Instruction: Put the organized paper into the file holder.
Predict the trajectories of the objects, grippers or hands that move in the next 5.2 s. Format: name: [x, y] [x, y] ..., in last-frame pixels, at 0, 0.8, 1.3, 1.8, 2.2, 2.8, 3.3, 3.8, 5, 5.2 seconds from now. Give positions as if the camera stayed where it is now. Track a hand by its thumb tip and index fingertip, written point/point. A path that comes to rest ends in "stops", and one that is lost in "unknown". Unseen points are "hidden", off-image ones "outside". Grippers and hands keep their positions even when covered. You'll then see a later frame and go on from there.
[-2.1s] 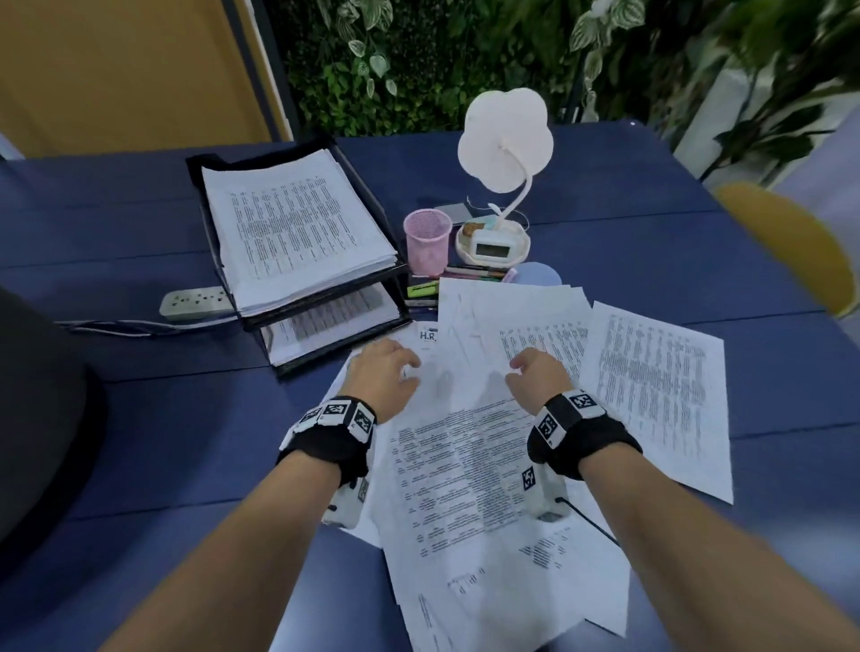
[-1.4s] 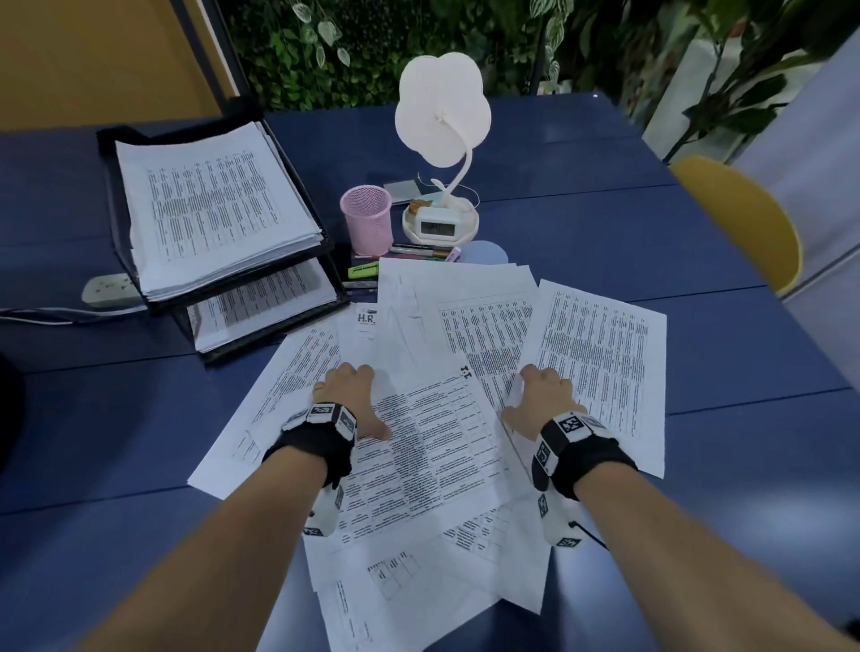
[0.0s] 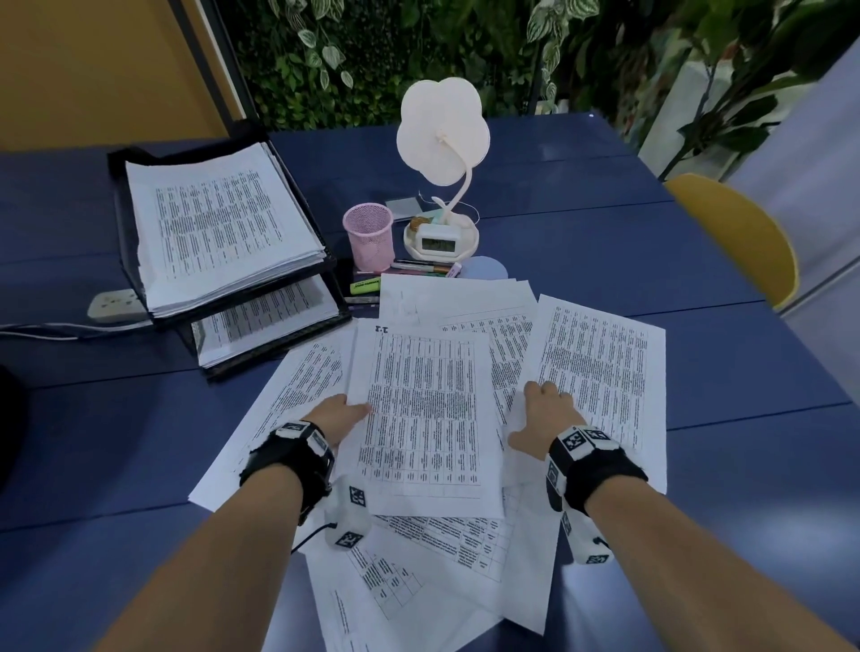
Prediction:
stack of printed papers: [423, 414] [446, 409] [447, 408] [444, 421] [461, 392] [450, 391] [452, 393] [456, 393] [460, 268] [458, 289]
single printed sheet: [598, 376] [595, 375] [590, 376] [553, 300] [467, 385] hidden hidden hidden hidden hidden
left hand: [383, 400]/[352, 406] [406, 417]/[372, 390] [404, 417]/[369, 384] [397, 393]/[368, 386] [390, 383]/[369, 391] [393, 400]/[368, 392] [395, 400]/[372, 394] [394, 396]/[370, 382] [392, 300]/[381, 274] [391, 306]/[376, 279]
right hand: [512, 433]/[527, 394] [599, 419]/[670, 436] [597, 423]/[630, 433] [597, 334]/[607, 334] [528, 419]/[539, 393] [548, 414]/[590, 391] [554, 407]/[564, 400] [545, 397]/[542, 397] [519, 308]/[525, 288] [522, 316]/[523, 294]

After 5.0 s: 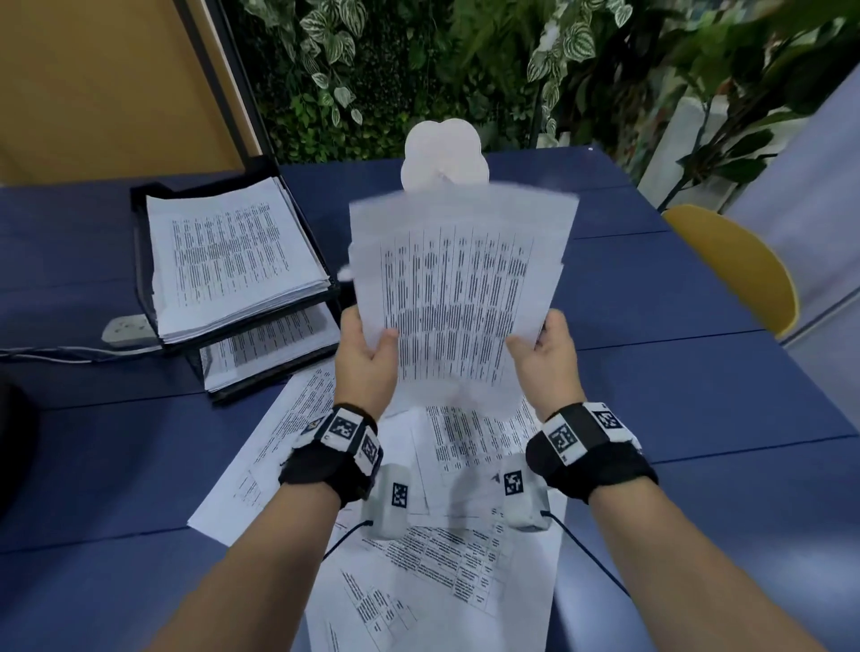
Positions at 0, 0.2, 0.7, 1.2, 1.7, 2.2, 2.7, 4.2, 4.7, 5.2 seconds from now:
stack of printed papers: [457, 298] [455, 318] [442, 308] [308, 277] [221, 231] [181, 218] [188, 245] [224, 257] stops
stack of printed papers marked HR: [470, 437] [470, 437] [470, 437] [470, 437] [470, 437] [470, 437] [470, 437] [447, 406] [444, 399] [444, 393]
left hand: [391, 329]/[381, 304] [391, 334]/[376, 309] [383, 345]/[377, 335] [278, 332]/[270, 323] [196, 346]/[166, 313] [158, 303]/[159, 285] [195, 320]/[185, 314] [405, 436]/[392, 405] [403, 423]/[380, 398] [407, 409]/[409, 388]
right hand: [515, 338]/[520, 319] [518, 345]/[519, 324] [496, 382]/[499, 383] [427, 355]/[416, 351] [352, 317]/[338, 311] [318, 266]/[309, 261] [315, 277]/[310, 280] [503, 445]/[550, 421] [511, 438]/[548, 418] [505, 443]/[528, 430]

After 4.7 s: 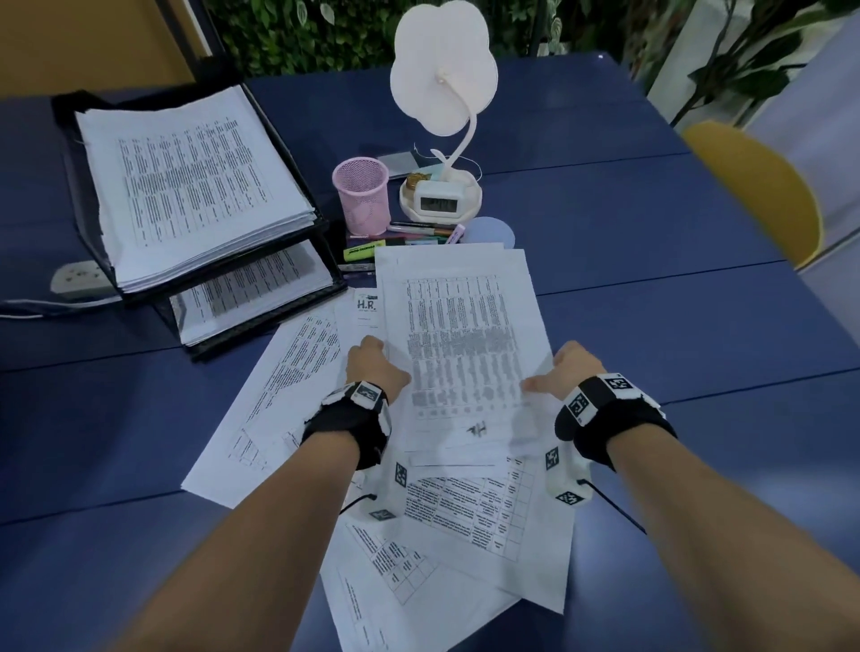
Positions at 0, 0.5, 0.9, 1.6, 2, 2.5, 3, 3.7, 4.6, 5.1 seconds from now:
stack of printed papers marked HR: [461, 347] [462, 343] [445, 347] [442, 356] [449, 330] [430, 209] [420, 243] [360, 169] [368, 302] [348, 297]
left hand: [407, 372]/[380, 346] [412, 358]/[413, 334] [391, 371]/[372, 338] [401, 364]/[365, 345] [398, 340]/[359, 324] [352, 246]/[340, 219] [351, 241]/[326, 217] [309, 235]/[307, 238] [257, 293]/[235, 292] [262, 263]/[253, 259]
right hand: [523, 383]/[560, 361] [517, 389]/[541, 375] [516, 360]/[531, 355] [516, 353]/[506, 343] [508, 355]/[505, 333] [487, 236]/[497, 219] [482, 236]/[494, 211] [480, 271]/[481, 254] [459, 288]/[462, 271] [432, 244]/[427, 225]

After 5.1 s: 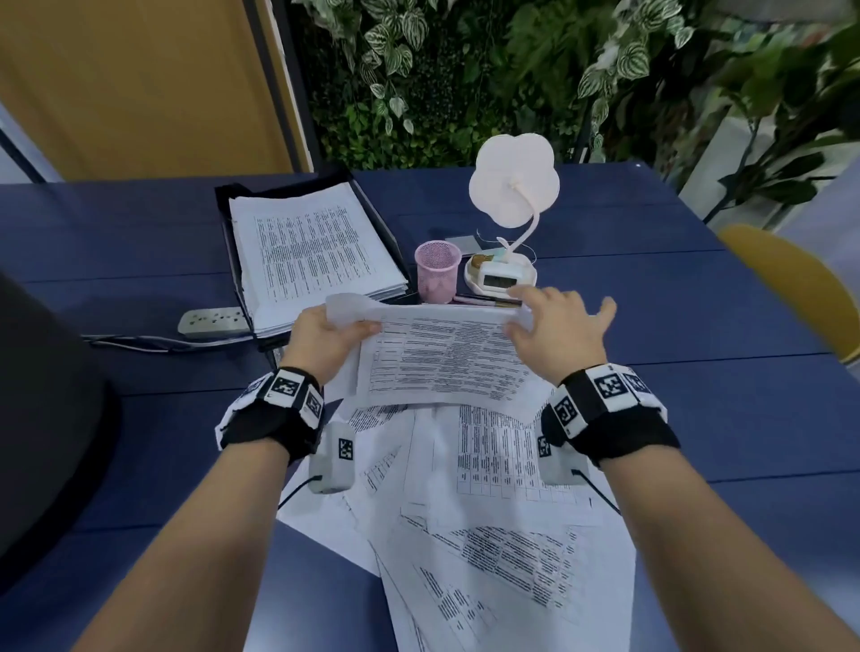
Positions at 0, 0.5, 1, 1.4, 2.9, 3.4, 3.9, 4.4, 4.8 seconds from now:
stack of printed papers marked HR: [437, 355] [467, 253] [472, 327] [413, 267] [298, 245] [316, 254] stops
stack of printed papers: [497, 454] [497, 454] [497, 454] [497, 454] [497, 454] [497, 454] [503, 422] [506, 424] [505, 407]
left hand: [380, 322]/[376, 319] [385, 294]/[347, 271] [408, 349]/[406, 339] [377, 300]/[343, 291] [290, 314]/[291, 310] [381, 373]/[387, 353] [420, 410]/[414, 408] [456, 397]/[438, 384] [451, 390]/[445, 373]
right hand: [515, 317]/[509, 301] [523, 316]/[515, 298] [517, 367]/[511, 347] [493, 363]/[488, 357] [395, 279]/[390, 275] [471, 366]/[467, 360] [531, 452]/[579, 431] [532, 461]/[568, 427] [556, 406]/[600, 400]

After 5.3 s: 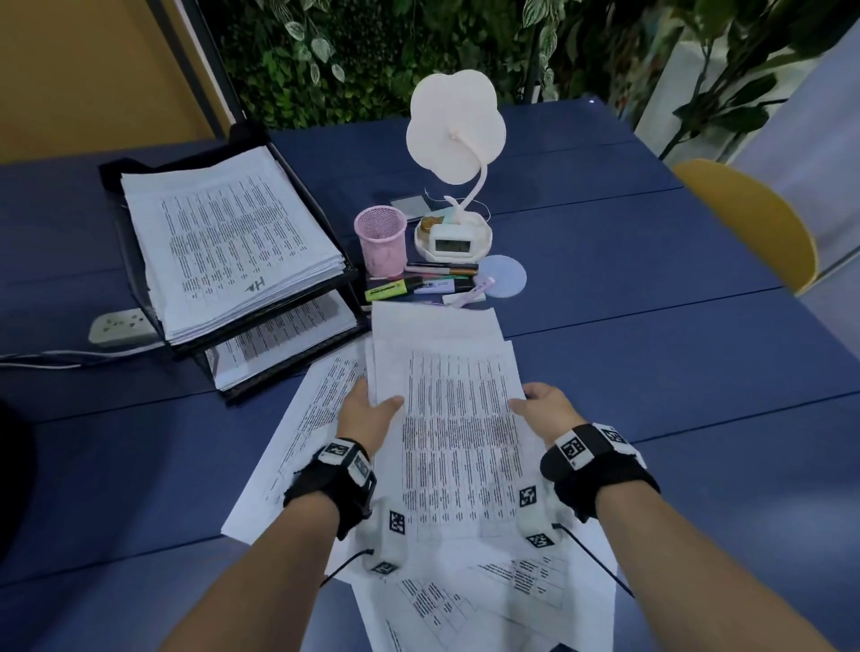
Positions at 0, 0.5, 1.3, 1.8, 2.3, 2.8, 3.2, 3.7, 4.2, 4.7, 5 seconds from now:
stack of printed papers: [450, 428] [452, 279] [452, 280] [384, 221] [445, 274] [443, 315] [431, 319] [413, 246] [451, 287] [449, 279] [446, 277]
left hand: [400, 394]/[389, 376] [387, 309]/[377, 293] [387, 298]/[374, 269] [346, 274]/[342, 282] [244, 276]/[313, 275] [363, 314]/[350, 303] [365, 297]/[347, 306] [335, 265]/[239, 246] [394, 292]/[379, 269] [385, 299]/[377, 281] [391, 302]/[378, 274]
right hand: [507, 400]/[507, 394] [514, 300]/[516, 296] [512, 297]/[518, 265] [511, 306]/[512, 310] [536, 294]/[541, 276] [530, 302]/[543, 289] [537, 283]/[531, 263] [515, 263]/[504, 261] [502, 295]/[512, 269] [511, 315]/[506, 283] [510, 316]/[505, 289]

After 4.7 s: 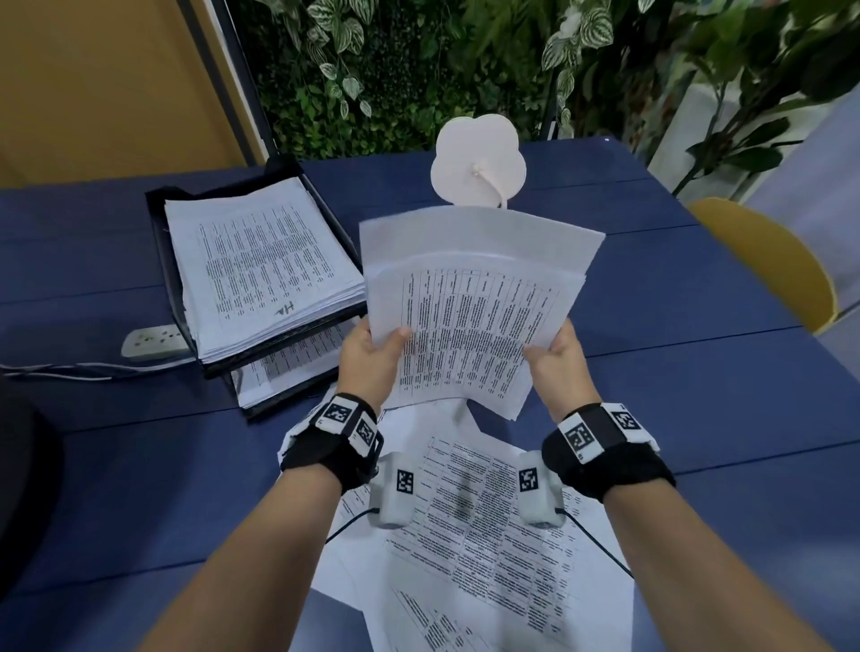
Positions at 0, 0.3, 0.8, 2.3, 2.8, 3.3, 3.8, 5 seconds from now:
stack of printed papers: [473, 312] [471, 309] [469, 322] [323, 397] [306, 365] stops
left hand: [409, 327]/[401, 309] [415, 330]/[403, 303] [397, 341]/[393, 322] [276, 440]/[269, 435] [244, 386]/[244, 381] [254, 398]/[253, 384] [298, 435]/[303, 430] [370, 469]/[365, 429]
right hand: [530, 347]/[525, 316] [529, 347]/[524, 321] [517, 358]/[517, 340] [394, 405]/[396, 396] [359, 348]/[365, 344] [368, 352]/[366, 338] [445, 393]/[437, 386] [499, 480]/[522, 453]

